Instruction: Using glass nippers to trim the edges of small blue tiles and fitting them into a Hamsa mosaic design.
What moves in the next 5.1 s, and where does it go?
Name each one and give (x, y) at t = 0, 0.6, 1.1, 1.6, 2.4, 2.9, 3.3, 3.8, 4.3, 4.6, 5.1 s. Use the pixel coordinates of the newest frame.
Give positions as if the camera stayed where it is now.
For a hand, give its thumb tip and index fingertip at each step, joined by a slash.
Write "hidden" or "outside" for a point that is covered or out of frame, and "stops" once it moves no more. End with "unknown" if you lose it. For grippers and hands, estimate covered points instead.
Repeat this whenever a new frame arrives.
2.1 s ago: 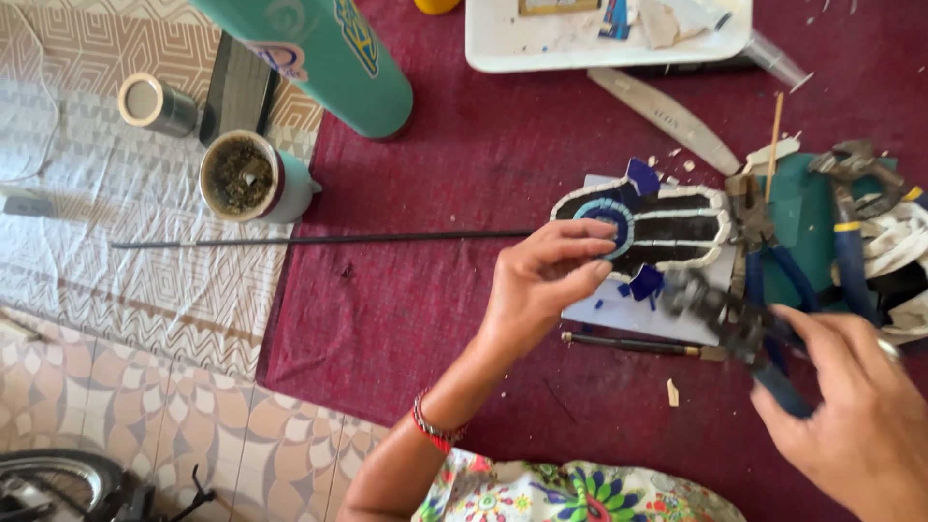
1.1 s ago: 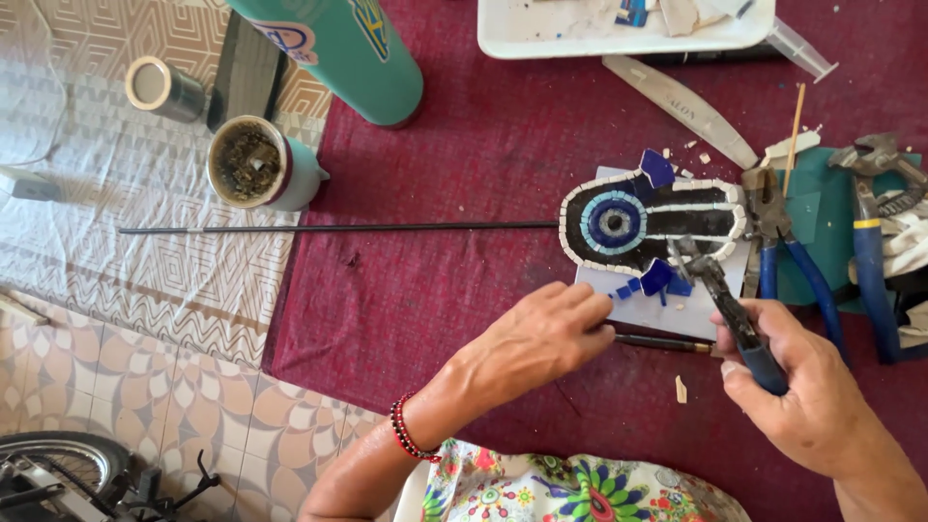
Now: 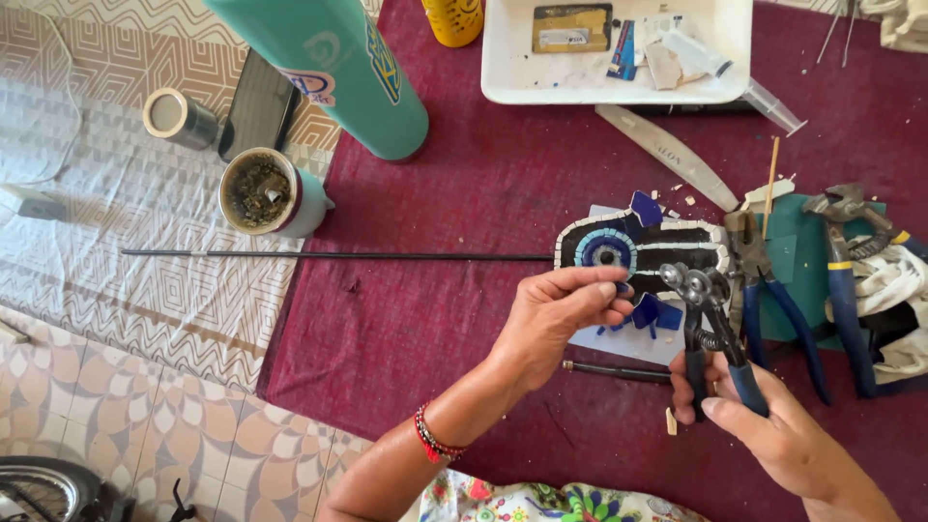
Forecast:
wheeled glass nippers with blue handles: (710, 334) (705, 344) (701, 353) (698, 352) (739, 333) (736, 335) (732, 338) (732, 334) (702, 345) (673, 358) (671, 360)
small dark blue glass tile: (622, 287) (623, 285) (630, 299) (620, 297) (562, 251) (561, 243) (556, 242) (557, 244) (618, 282) (631, 296) (642, 305)
left hand: (611, 289)/(625, 273) (615, 286)/(629, 270) (626, 312)/(623, 296) (627, 306)/(612, 297) (564, 259)/(557, 253) (566, 254)/(559, 240) (560, 251)/(557, 235) (558, 253)/(560, 239) (608, 289)/(620, 273) (624, 300)/(629, 288) (635, 304)/(636, 299)
right hand: (705, 399)/(671, 373) (704, 410)/(665, 380) (702, 427)/(662, 398) (698, 424)/(659, 392) (730, 410)/(685, 383) (730, 409)/(685, 378) (722, 409)/(681, 384) (723, 410)/(681, 380) (698, 420)/(658, 393) (673, 427)/(633, 399) (673, 431)/(636, 401)

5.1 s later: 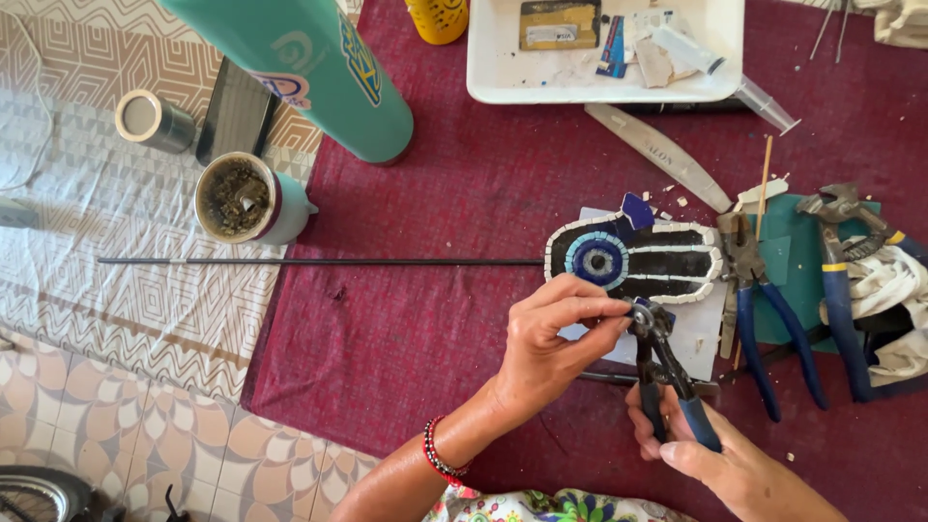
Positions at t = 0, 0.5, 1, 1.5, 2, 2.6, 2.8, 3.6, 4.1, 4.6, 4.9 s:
wheeled glass nippers with blue handles: (663, 365) (664, 368) (661, 370) (661, 374) (662, 372) (664, 388) (663, 393) (661, 394) (656, 409) (643, 408) (645, 408)
small dark blue glass tile: (632, 313) (632, 316) (629, 320) (628, 326) (627, 326) (608, 336) (601, 343) (590, 330) (586, 304) (589, 299) (593, 302)
left hand: (625, 313)/(626, 308) (627, 324)/(623, 303) (624, 328)/(623, 328) (624, 333)/(624, 330) (622, 331)/(623, 329) (603, 344)/(602, 337) (596, 349)/(595, 341) (581, 332)/(597, 327) (579, 307)/(581, 300) (587, 305)/(593, 293) (586, 304)/(596, 296)
right hand: (665, 440)/(628, 407) (668, 440)/(638, 424) (669, 446)/(638, 432) (669, 448)/(639, 438) (654, 448)/(654, 442) (674, 471)/(660, 463) (674, 475)/(664, 472) (674, 459)/(642, 458) (661, 437)/(698, 370) (635, 444)/(671, 365) (621, 457)/(654, 369)

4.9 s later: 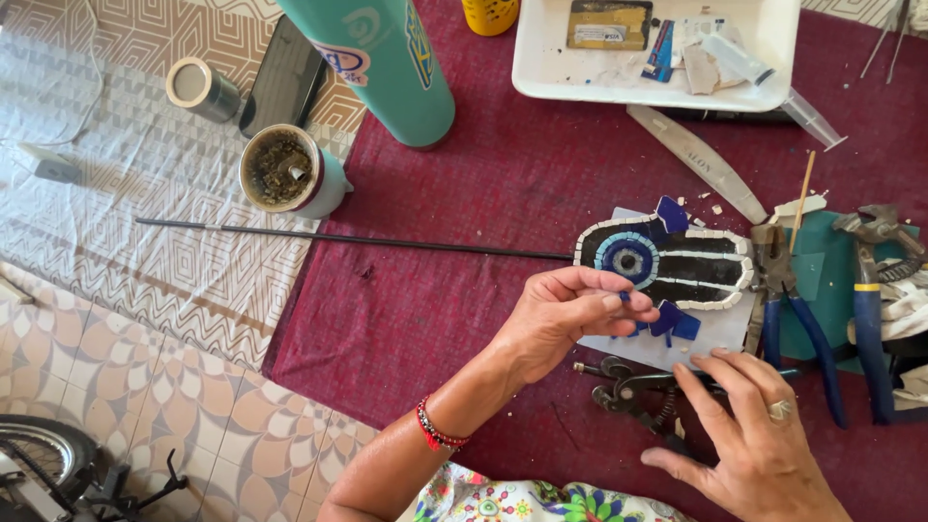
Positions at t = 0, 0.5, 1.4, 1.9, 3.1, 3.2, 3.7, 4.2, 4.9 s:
small dark blue glass tile: (625, 297) (635, 299) (637, 305) (611, 221) (616, 219) hidden hidden hidden hidden
left hand: (618, 298)/(628, 292) (622, 302)/(631, 288) (631, 306)/(630, 298) (601, 226)/(608, 214) (599, 225)/(611, 215) (596, 221)/(611, 210) (599, 217)/(615, 216) (617, 224)/(628, 221) (617, 225)/(633, 220)
right hand: (637, 454)/(678, 369) (656, 313)/(655, 291) (642, 305)/(643, 294) (640, 310)/(630, 303) (686, 279)/(681, 272) (680, 280)/(677, 274) stops

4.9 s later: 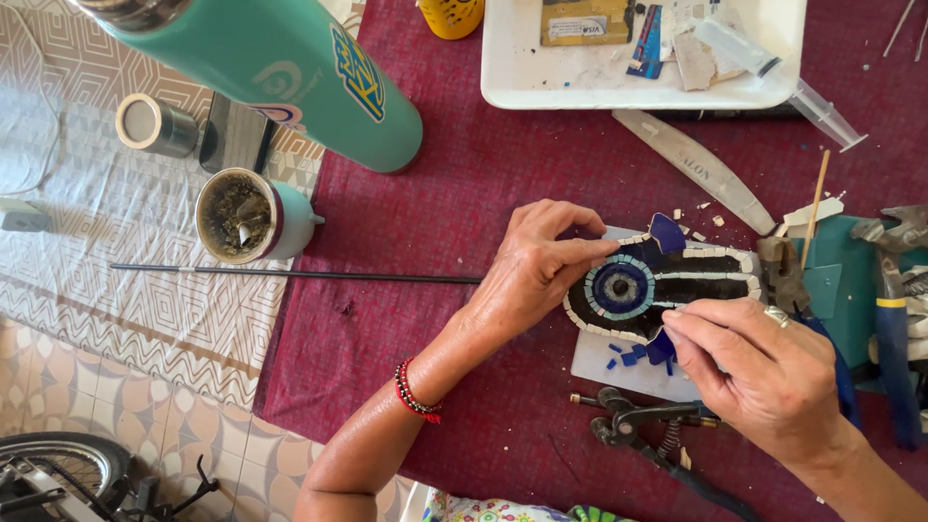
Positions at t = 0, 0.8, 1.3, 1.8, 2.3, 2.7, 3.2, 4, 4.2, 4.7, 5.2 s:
left hand: (602, 253)/(618, 248) (592, 267)/(597, 261) (593, 265)/(601, 260) (551, 260)/(566, 256) (562, 268)/(588, 263) (571, 272)/(592, 262) (569, 270)/(593, 259) (575, 271)/(592, 260) (576, 274)/(617, 250) (585, 279)/(613, 237) (579, 277)/(626, 244)
right hand: (673, 322)/(666, 318) (650, 337)/(644, 326) (650, 338)/(643, 327) (619, 329)/(642, 323) (622, 325)/(638, 330) (624, 326)/(650, 328) (619, 316)/(638, 313) (626, 320)/(645, 325) (647, 325)/(662, 332) (655, 339)/(663, 338) (657, 334)/(671, 339)

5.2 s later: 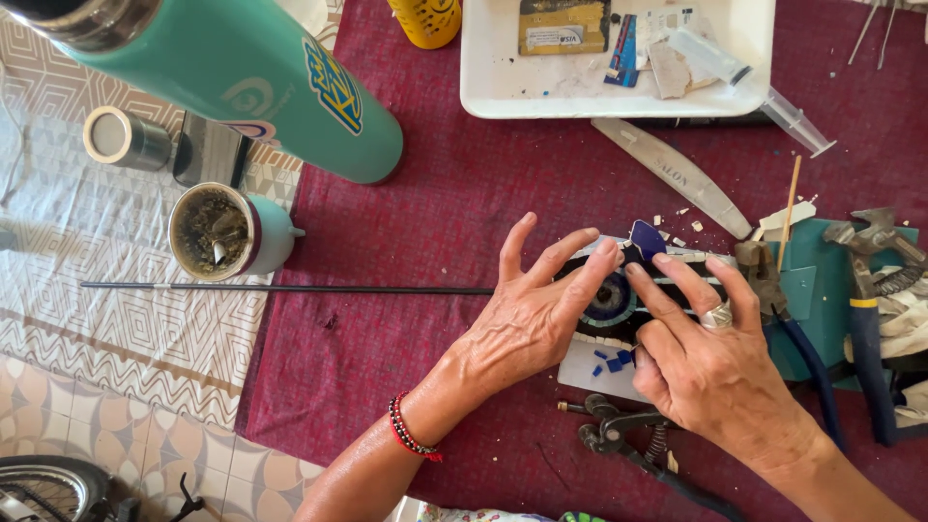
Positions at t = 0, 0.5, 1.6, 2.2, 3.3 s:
small blue glass tile: (625, 357) (625, 357) hidden hidden (578, 270)
left hand: (564, 285)/(610, 251) (590, 335)/(606, 339) (593, 375)/(593, 367) (632, 372)/(614, 374) (571, 273)/(577, 275)
right hand: (642, 340)/(656, 344) (671, 349)/(662, 341) (616, 380)/(616, 373) (683, 380)/(675, 374) (665, 501)/(658, 400)

